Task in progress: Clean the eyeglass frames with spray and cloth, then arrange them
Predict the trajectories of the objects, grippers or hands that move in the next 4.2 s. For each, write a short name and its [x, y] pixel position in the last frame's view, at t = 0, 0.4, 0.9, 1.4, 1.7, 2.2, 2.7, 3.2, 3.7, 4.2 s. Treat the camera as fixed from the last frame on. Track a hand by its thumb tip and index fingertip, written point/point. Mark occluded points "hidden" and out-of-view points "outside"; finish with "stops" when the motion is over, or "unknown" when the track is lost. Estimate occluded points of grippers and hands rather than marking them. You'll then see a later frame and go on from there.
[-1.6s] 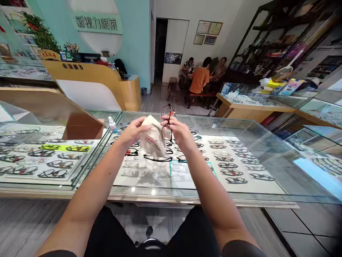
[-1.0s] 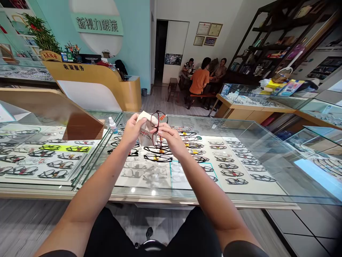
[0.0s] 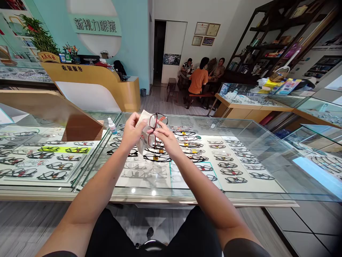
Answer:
white cleaning cloth: [143, 130] [149, 134] [151, 131] [151, 132] [152, 131] [150, 132] [152, 133] [152, 128] stops
left hand: [149, 120]/[140, 124] [154, 124]/[147, 129] [153, 122]/[140, 118] [155, 121]/[153, 129] [155, 126]/[155, 125] [155, 128]/[152, 127] [155, 125]/[154, 123] [156, 126]/[152, 129] [157, 125]/[151, 126] [153, 125]/[154, 123]
right hand: [151, 130]/[147, 134] [153, 129]/[149, 133] [151, 131]/[147, 137] [150, 131]/[147, 137] [151, 133]/[146, 139] [151, 132]/[147, 139] [154, 131]/[149, 138] [153, 131]/[149, 138] [153, 133]/[150, 140] [156, 130]/[153, 139]

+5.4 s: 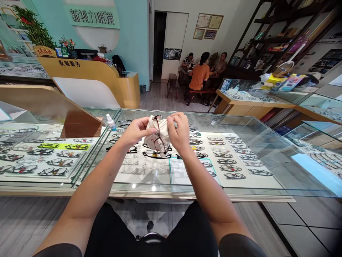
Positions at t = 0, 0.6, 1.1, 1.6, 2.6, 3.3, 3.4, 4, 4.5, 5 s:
white cleaning cloth: [159, 133] [151, 124] [149, 126] [149, 124] [156, 139] [159, 134] [158, 134] [156, 132] [145, 131] [144, 129]
dark red eyeglasses: [158, 133] [154, 125] [153, 127] [158, 125] [160, 119] [162, 118] [162, 118] [165, 117] [170, 115] [162, 120]
left hand: [159, 131]/[160, 124] [155, 122]/[155, 118] [154, 118]/[151, 120] [144, 109]/[149, 118] [163, 125]/[159, 134] [170, 138]/[165, 129] [170, 137]/[164, 128] [155, 120]/[157, 128] [152, 119]/[146, 121] [148, 116]/[143, 119]
right hand: [168, 117]/[169, 126] [156, 127]/[155, 130] [150, 129]/[152, 134] [160, 122]/[158, 126] [160, 120]/[154, 123] [164, 117]/[158, 121] [164, 118]/[157, 120] [165, 117]/[159, 122] [171, 113]/[166, 119] [165, 119]/[160, 126]

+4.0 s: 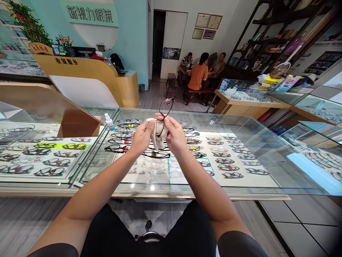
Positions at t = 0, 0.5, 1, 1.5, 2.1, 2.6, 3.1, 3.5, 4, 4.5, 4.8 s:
white cleaning cloth: [155, 132] [144, 130] [143, 129] [141, 128] [142, 130] [143, 128] [142, 126] [136, 116] [133, 93] [131, 91] [130, 91]
dark red eyeglasses: [165, 116] [169, 114] [161, 120] [159, 121] [158, 124] [162, 129] [163, 126] [161, 108] [173, 70] [172, 74] [171, 73]
left hand: [155, 120]/[156, 127] [151, 119]/[145, 121] [147, 115]/[142, 118] [147, 113]/[144, 118] [145, 116]/[142, 107] [161, 136]/[152, 118] [159, 133]/[148, 115] [155, 113]/[138, 98] [166, 81]/[137, 58] [160, 89]/[142, 61] [158, 85]/[141, 62]
right hand: [165, 116]/[158, 121] [171, 113]/[165, 119] [164, 119]/[160, 125] [161, 122]/[157, 129] [161, 123]/[159, 132] [164, 129]/[166, 138] [170, 119]/[164, 128] [167, 116]/[175, 103] [188, 84]/[199, 56] [187, 91]/[196, 64] [189, 88]/[198, 64]

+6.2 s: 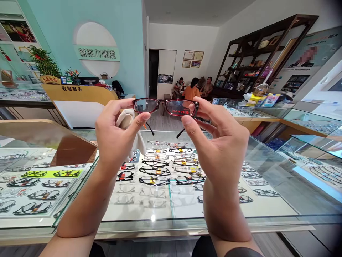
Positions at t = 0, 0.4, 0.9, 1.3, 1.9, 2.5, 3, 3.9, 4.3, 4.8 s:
dark red eyeglasses: [165, 107] [161, 107] [160, 109] [160, 109] [161, 108] [161, 106] [158, 105] [157, 107] stops
left hand: [152, 113]/[138, 103] [153, 114]/[136, 105] [154, 118]/[134, 105] [155, 120]/[133, 105] [151, 114]/[134, 105] [147, 110]/[134, 100] [154, 116]/[134, 93] [155, 120]/[121, 98] [158, 119]/[126, 99] [158, 119]/[124, 98]
right hand: [185, 119]/[188, 97] [182, 119]/[182, 102] [177, 119]/[177, 106] [175, 120]/[176, 109] [176, 119]/[180, 104] [179, 116]/[183, 98] [175, 119]/[182, 95] [187, 111]/[184, 94] [196, 106]/[188, 100] [199, 106]/[188, 101]

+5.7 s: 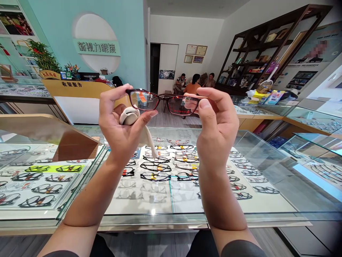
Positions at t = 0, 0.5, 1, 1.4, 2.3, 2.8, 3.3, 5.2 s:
white cleaning cloth: [131, 118] [133, 118] [133, 119] [133, 118] [142, 127] [143, 127] [150, 142] hidden
dark red eyeglasses: [163, 102] [164, 103] [165, 103] [163, 102] [168, 119] [169, 117] [163, 107] hidden
left hand: [158, 112]/[131, 89] [160, 113]/[134, 89] [161, 113]/[134, 89] [158, 118]/[129, 89] [167, 132]/[154, 94] [168, 124]/[154, 92] [170, 114]/[162, 122] unknown
right hand: [204, 102]/[196, 91] [204, 101]/[193, 93] [202, 100]/[193, 96] [200, 99]/[191, 99] [171, 117]/[171, 124] [170, 116]/[171, 121] [165, 115]/[164, 115] [173, 116]/[181, 127]

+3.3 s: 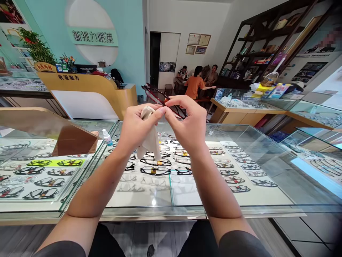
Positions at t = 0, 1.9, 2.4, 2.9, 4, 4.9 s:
white cleaning cloth: [150, 137] hidden hidden [158, 128] [144, 133] [145, 135]
clear gray eyeglasses: [160, 134] [160, 134] [165, 122] [171, 108] [166, 108] [166, 110]
right hand: [165, 108]/[164, 108] [174, 109]/[182, 121] [175, 109]/[184, 123] [177, 114]/[180, 119] [169, 114]/[172, 121] [170, 117]/[172, 124]

